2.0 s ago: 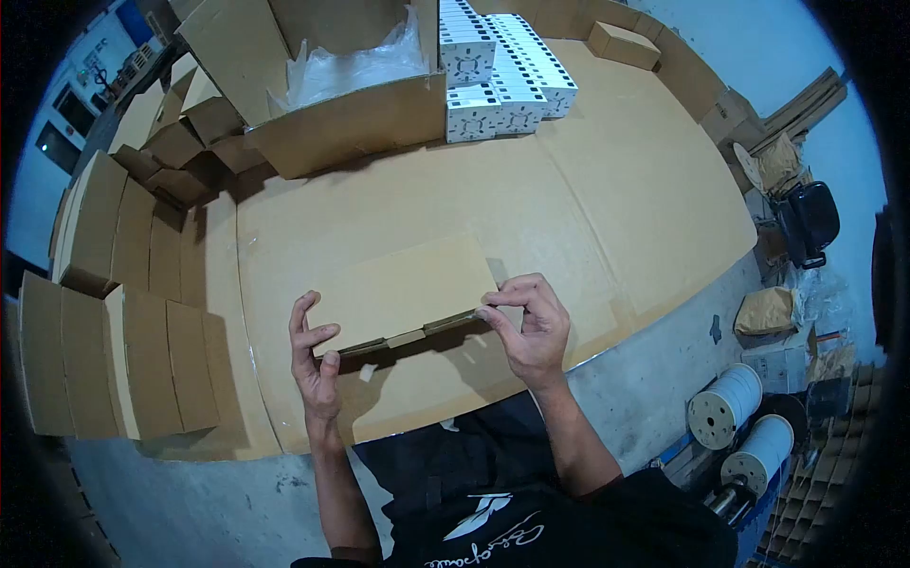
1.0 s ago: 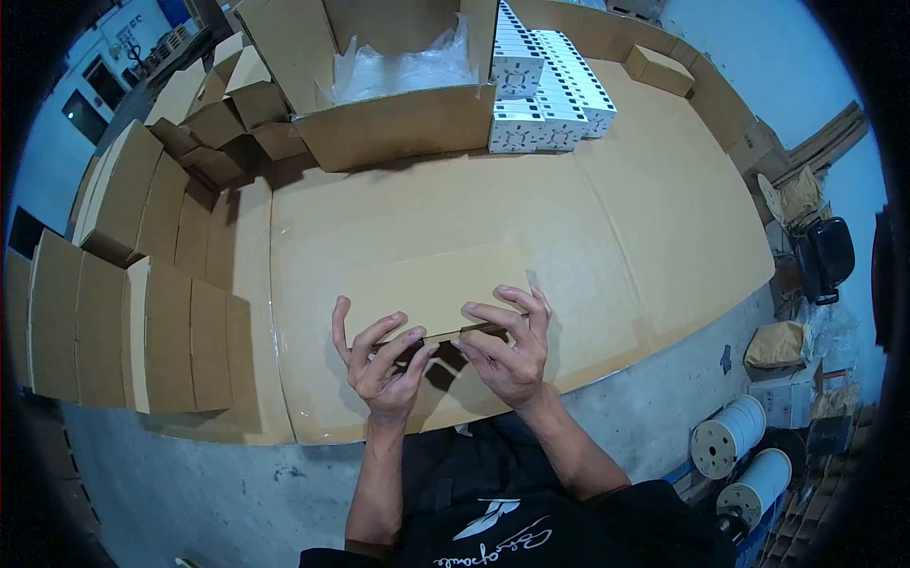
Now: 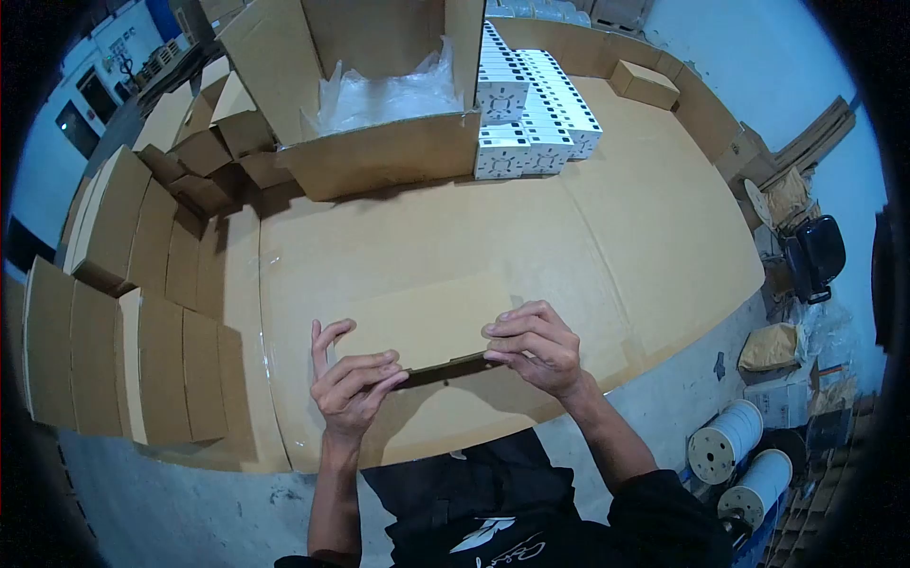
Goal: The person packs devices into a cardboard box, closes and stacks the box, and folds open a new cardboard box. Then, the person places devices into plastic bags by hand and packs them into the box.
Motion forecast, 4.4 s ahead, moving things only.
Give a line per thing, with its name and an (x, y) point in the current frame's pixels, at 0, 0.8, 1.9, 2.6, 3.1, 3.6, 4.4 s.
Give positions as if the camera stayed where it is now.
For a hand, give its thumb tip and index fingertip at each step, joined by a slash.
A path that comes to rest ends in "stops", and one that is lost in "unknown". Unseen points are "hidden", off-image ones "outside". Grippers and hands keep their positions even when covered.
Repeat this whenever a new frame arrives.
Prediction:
closed brown cardboard box: (424, 327) (428, 330) (92, 331) (105, 373) (98, 360) stops
open brown cardboard box with lid flap: (203, 136) (203, 136) (203, 136) (203, 136) (203, 136) (205, 122) (201, 83)
left hand: (404, 374)/(396, 368) (393, 374)/(366, 336) (114, 399)/(70, 413) (114, 412)/(85, 440) (96, 395)/(72, 442) (202, 155)/(190, 122) (185, 96)/(189, 94)
right hand: (488, 353)/(497, 344) (513, 351)/(513, 328) (549, 303)/(535, 289) stops

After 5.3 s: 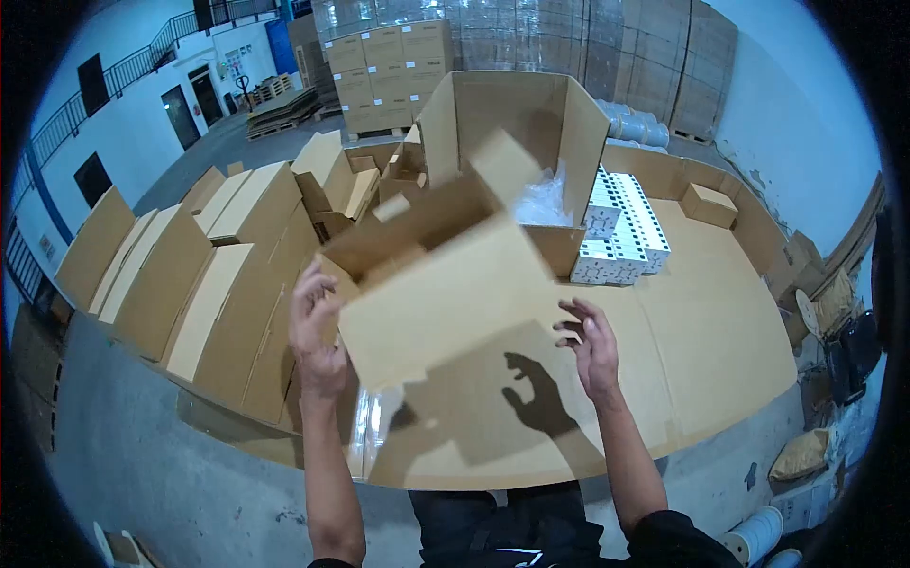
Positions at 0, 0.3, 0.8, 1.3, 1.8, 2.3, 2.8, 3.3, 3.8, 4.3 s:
open brown cardboard box with lid flap: (434, 263) (472, 363) (460, 357) (435, 324) (416, 316) (416, 325) (418, 302) (415, 305) stops
left hand: (358, 315)/(342, 308) (422, 347)/(417, 330) (432, 408)/(423, 379) (448, 387)/(426, 363) (435, 374)/(419, 352) (388, 356)/(396, 349) (385, 315)/(407, 314) (390, 356)/(370, 341) (520, 394)/(520, 364) (526, 350)/(530, 327)
right hand: (587, 320)/(575, 298) (557, 333)/(541, 308) (500, 363)/(507, 333) (463, 297)/(485, 270) (438, 284)/(444, 258) (454, 285)/(462, 255) (453, 260)/(468, 251) (459, 253)/(472, 254) (546, 302)/(547, 301) (663, 270)/(669, 251)

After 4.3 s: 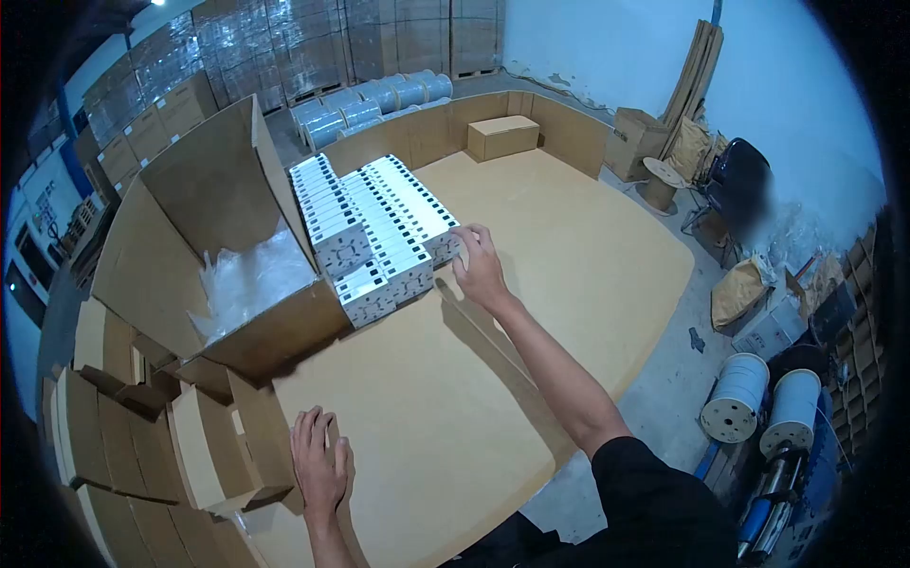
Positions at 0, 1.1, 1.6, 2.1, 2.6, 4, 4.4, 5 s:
small white square device: (446, 244) (451, 287) (313, 383) (312, 364) stops
clear plastic bag: hidden hidden hidden hidden hidden (271, 246) (233, 200) (306, 388)
left hand: (341, 444)/(329, 418) (326, 402)/(319, 385) (292, 401)/(300, 397) (304, 386)/(287, 369) (307, 393)/(289, 376) (270, 259)/(273, 246) (230, 208)/(222, 205) (307, 405)/(295, 391)
right hand: (458, 256)/(454, 230) (467, 292)/(462, 275) (331, 382)/(316, 368) (335, 368)/(337, 352) (338, 372)/(342, 351) (364, 364)/(355, 344) (363, 362)/(356, 345) (378, 362)/(359, 366)

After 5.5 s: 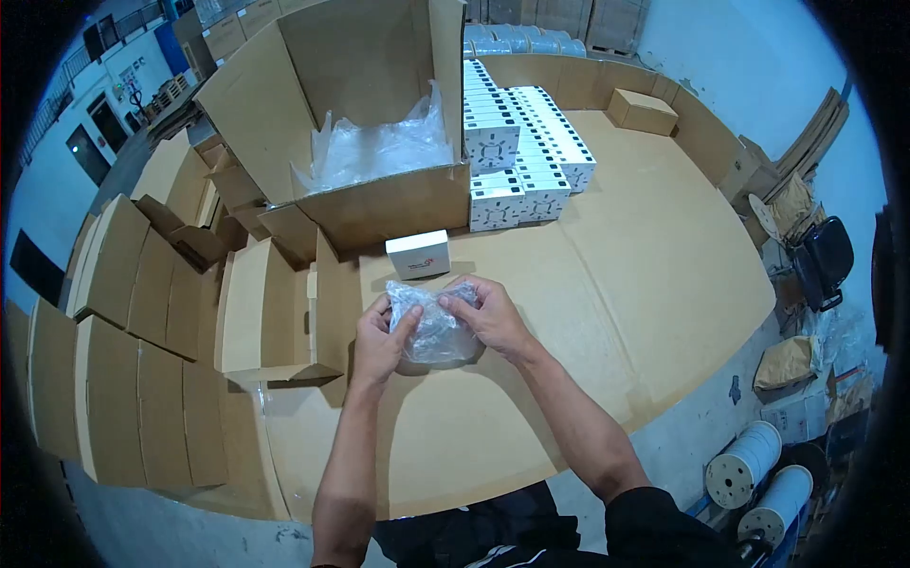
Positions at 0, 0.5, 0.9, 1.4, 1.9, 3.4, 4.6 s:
clear plastic bag: (432, 322) (424, 310) (420, 318) (424, 312) (443, 332) (441, 296) (420, 317)
left hand: (418, 309)/(413, 300) (396, 300)/(394, 304) (386, 293)/(381, 296) (377, 295)/(381, 301) (386, 302)/(380, 294) (404, 300)/(410, 318) (421, 308)/(411, 305)
right hand: (441, 302)/(441, 300) (468, 264)/(462, 270) (446, 285)/(444, 287) (461, 274)/(465, 278) (462, 282)/(468, 285) (481, 269)/(475, 287) (442, 288)/(439, 289)

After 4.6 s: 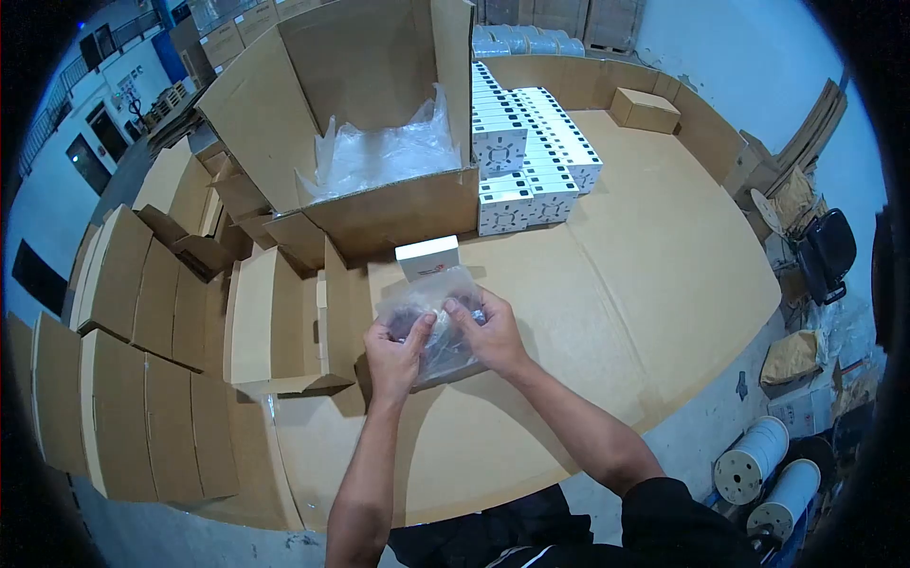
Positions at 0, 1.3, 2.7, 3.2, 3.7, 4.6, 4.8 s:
small white square device: (428, 257) (428, 257) (441, 226) (434, 242) (434, 272) (416, 291) (415, 294)
left hand: (433, 315)/(423, 312) (441, 331)/(423, 311) (449, 344)/(420, 305) (443, 341)/(415, 307) (442, 342)/(412, 304) (399, 300)/(397, 294) (389, 297)/(393, 287)
right hand: (454, 295)/(451, 295) (440, 325)/(437, 310) (483, 233)/(487, 221) (478, 245)/(483, 235) (472, 257)/(478, 246) (451, 273)/(448, 271) (451, 272)/(447, 269)

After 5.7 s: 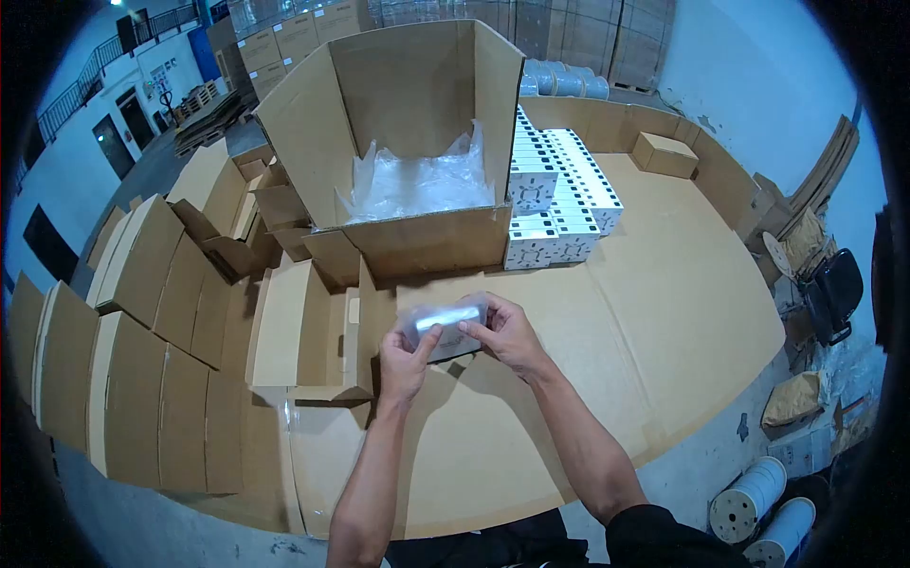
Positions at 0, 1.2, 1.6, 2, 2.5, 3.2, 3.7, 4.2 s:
small white square device: (449, 328) (459, 336) (460, 339) (467, 337) (460, 341) (378, 263) (334, 247) (327, 262)
clear plastic bag: (445, 325) (452, 331) (453, 336) (463, 338) (457, 343) (370, 265) (328, 248) (323, 261)
left hand: (439, 328)/(431, 310) (430, 322)/(412, 317) (432, 328)/(411, 311) (447, 339)/(444, 325) (454, 341)/(443, 321) (431, 451)/(415, 420) (425, 449)/(411, 424) (421, 448)/(409, 426)
right hand: (459, 325)/(456, 305) (488, 333)/(477, 313) (477, 338)/(465, 317) (480, 335)/(468, 315) (478, 340)/(470, 323) (407, 267)/(400, 246) (356, 249)/(353, 227) (349, 259)/(338, 241)

